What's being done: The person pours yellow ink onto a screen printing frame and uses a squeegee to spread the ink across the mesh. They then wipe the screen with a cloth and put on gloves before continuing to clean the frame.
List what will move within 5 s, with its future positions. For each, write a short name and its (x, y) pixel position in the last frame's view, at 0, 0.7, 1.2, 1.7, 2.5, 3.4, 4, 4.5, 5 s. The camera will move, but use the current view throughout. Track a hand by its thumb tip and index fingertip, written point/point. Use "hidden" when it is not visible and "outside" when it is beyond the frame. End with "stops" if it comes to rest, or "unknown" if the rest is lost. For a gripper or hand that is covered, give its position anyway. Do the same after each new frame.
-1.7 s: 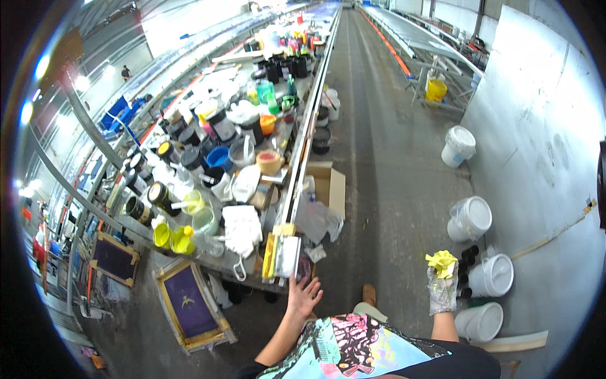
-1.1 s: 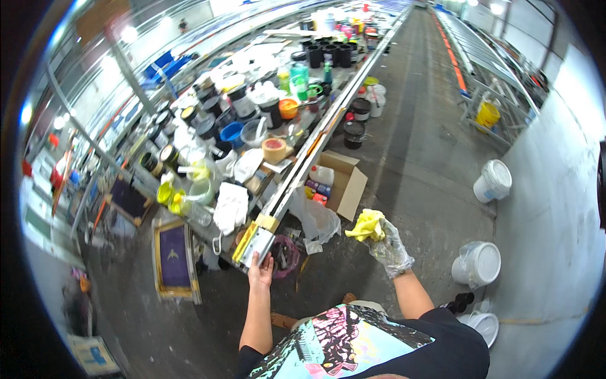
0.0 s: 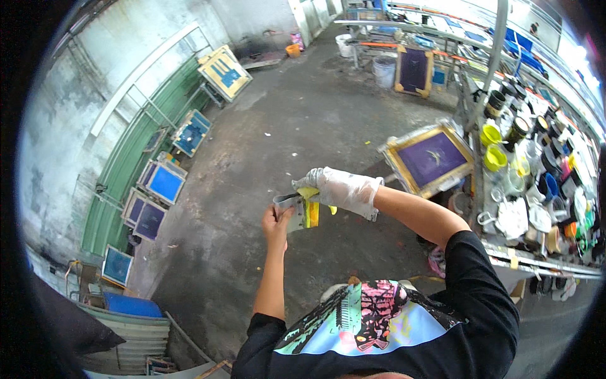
metal-handled squeegee with yellow blade: (297, 212) (292, 133) (293, 96) (296, 70) (380, 58) (407, 53) (423, 52) (413, 52) (409, 36)
yellow ink-stained cloth: (311, 192) (303, 111) (301, 82) (304, 66) (387, 65) (416, 60) (416, 58) (421, 49) (415, 47)
left hand: (290, 208)/(283, 203) (288, 133)/(286, 135) (289, 97)/(287, 102) (295, 71)/(294, 74) (380, 57)/(376, 60) (408, 55)/(413, 51) (424, 50)/(425, 55) (413, 49)/(414, 56) (410, 36)/(410, 32)
right hand: (314, 200)/(300, 187) (299, 106)/(296, 104) (296, 81)/(295, 85) (301, 63)/(302, 67) (388, 61)/(386, 64) (419, 57)/(418, 58) (419, 53)/(419, 56) (427, 47)/(428, 48) (416, 46)/(419, 45)

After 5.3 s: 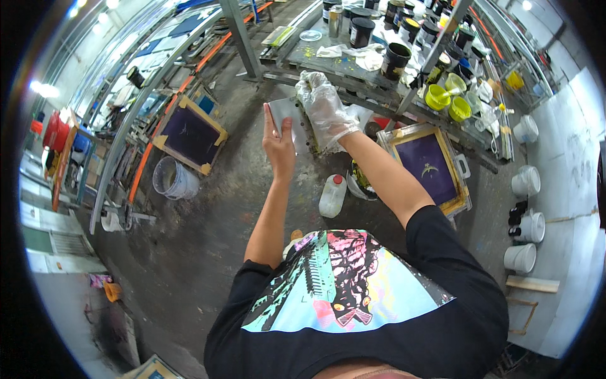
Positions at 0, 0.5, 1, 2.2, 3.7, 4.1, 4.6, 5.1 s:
metal-handled squeegee with yellow blade: (292, 125) (304, 120) (310, 125) (295, 109) (335, 121) (325, 113) (355, 154) (352, 151)
yellow ink-stained cloth: (305, 93) (317, 87) (323, 87) (320, 124) (357, 110) (353, 146) (370, 159) (375, 149)
left hand: (289, 118)/(266, 105) (301, 113)/(279, 100) (307, 119)/(288, 104) (287, 104)/(269, 95) (333, 117)/(308, 96) (323, 111)/(304, 106) (338, 152)/(349, 150) (338, 147)/(334, 132)
right hand: (303, 88)/(305, 84) (316, 86)/(315, 81) (324, 93)/(324, 79) (318, 120)/(319, 119) (357, 111)/(356, 96) (358, 130)/(352, 129) (377, 152)/(364, 149) (376, 138)/(367, 138)

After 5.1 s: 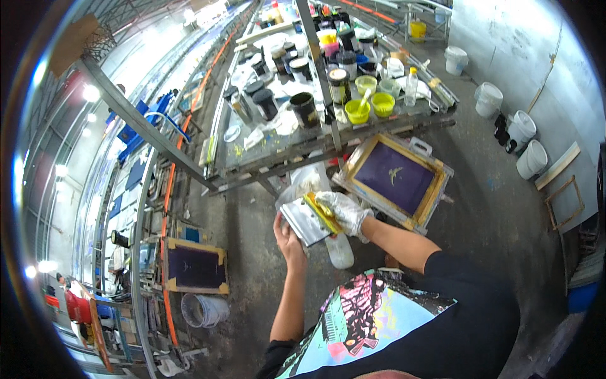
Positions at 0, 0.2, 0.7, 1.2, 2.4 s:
metal-handled squeegee with yellow blade: (310, 220) (316, 215) (287, 196) (291, 194) (297, 191)
yellow ink-stained cloth: (326, 206) (326, 198) (326, 210) (310, 166) (302, 155)
left hand: (296, 225)/(287, 215) (298, 219)/(300, 218) (280, 199)/(278, 200) (279, 198)/(274, 196) (292, 185)/(267, 175)
right hand: (320, 198)/(314, 202) (320, 197)/(317, 199) (328, 193)/(322, 195) (304, 156)/(304, 153) (301, 162)/(298, 150)

